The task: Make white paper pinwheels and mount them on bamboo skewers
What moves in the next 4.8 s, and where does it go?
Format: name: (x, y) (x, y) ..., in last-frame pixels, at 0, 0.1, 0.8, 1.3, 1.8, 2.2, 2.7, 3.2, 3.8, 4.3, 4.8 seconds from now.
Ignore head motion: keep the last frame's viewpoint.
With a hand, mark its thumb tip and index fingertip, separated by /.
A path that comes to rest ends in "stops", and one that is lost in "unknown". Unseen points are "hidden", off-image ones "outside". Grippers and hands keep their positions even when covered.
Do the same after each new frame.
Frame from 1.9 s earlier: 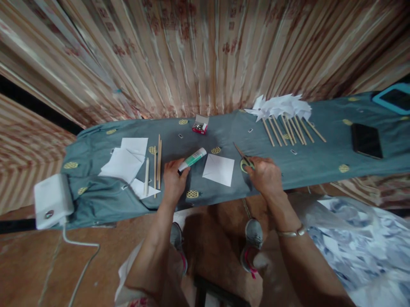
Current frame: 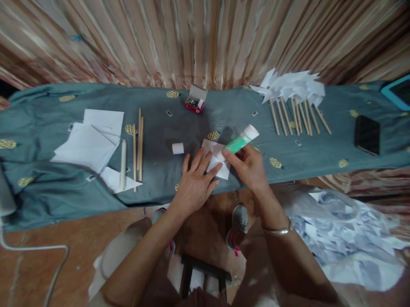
green and white glue stick: (240, 142) (236, 140) (229, 142) (227, 142) (225, 142) (223, 143) (221, 145) (222, 147) (226, 148) (229, 146) (229, 144)
left hand: (218, 180)/(221, 165) (218, 180)/(221, 165) (218, 180)/(221, 167) (219, 180)/(219, 168) (218, 180)/(219, 168) (219, 180)/(218, 171) (218, 179)/(217, 172) (218, 179)/(217, 174) (219, 180)/(219, 172) stops
right hand: (223, 150)/(229, 152) (220, 151)/(227, 153) (214, 152)/(226, 153) (213, 154)/(223, 152) (211, 154)/(222, 152) (210, 155)/(220, 153) (208, 158)/(219, 156) (210, 160)/(219, 155) (213, 161)/(222, 158) (215, 160)/(225, 157) (215, 157)/(225, 154)

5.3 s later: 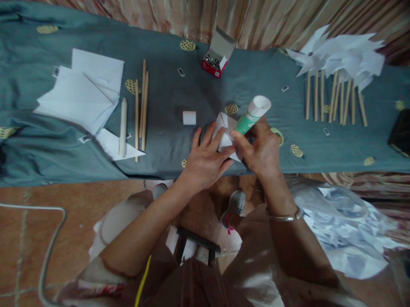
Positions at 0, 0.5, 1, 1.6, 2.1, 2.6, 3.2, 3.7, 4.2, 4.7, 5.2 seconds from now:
green and white glue stick: (250, 118) (245, 118) (243, 121) (248, 123) (251, 121) (247, 117) (274, 110) (281, 118) (266, 124) (255, 126) (254, 126)
white glue stick cap: (189, 118) (189, 118) (189, 118) (189, 118) (189, 118) (189, 118) (189, 118) (189, 115) (211, 131) (218, 132) (219, 132)
left hand: (230, 161)/(234, 151) (230, 161)/(232, 152) (230, 161)/(230, 154) (230, 161)/(232, 152) (230, 161)/(234, 151) (230, 161)/(234, 150) (229, 161)/(235, 149) (190, 127)/(197, 104) (214, 139)/(210, 123) (220, 143)/(214, 127) (221, 143)/(216, 127)
right hand: (231, 132)/(241, 129) (227, 133)/(237, 130) (226, 136)/(235, 134) (230, 139)/(238, 137) (233, 135)/(242, 135) (229, 131)/(238, 130) (256, 114)/(254, 123) (282, 112)/(275, 118) (261, 124)/(255, 127) (257, 125)/(250, 127) (255, 127)/(247, 130)

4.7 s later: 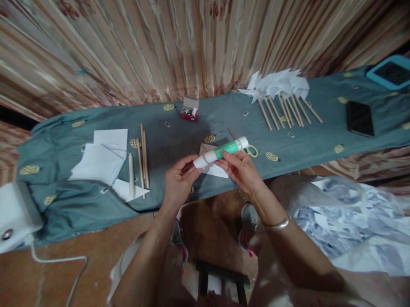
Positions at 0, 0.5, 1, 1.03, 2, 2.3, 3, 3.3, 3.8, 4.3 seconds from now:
green and white glue stick: (224, 152) (223, 152) (220, 153) (220, 153) (173, 151) stops
white glue stick cap: (200, 162) (200, 162) (201, 163) (201, 163) (160, 163) stops
left hand: (204, 169)/(198, 158) (204, 169)/(199, 158) (204, 169)/(198, 159) (204, 169)/(198, 160) (172, 160)/(167, 151) (213, 178)/(216, 170) (217, 175)/(220, 173) (217, 184)/(220, 182) (215, 188)/(220, 186) (215, 189)/(221, 182)
right hand: (223, 153)/(222, 153) (221, 154)/(220, 155) (214, 157)/(219, 162) (213, 157)/(219, 163) (232, 171)/(222, 164) (234, 173)/(221, 165) (231, 175)/(224, 168) (229, 184)/(226, 181) (225, 183)/(222, 182) (222, 179)/(220, 179)

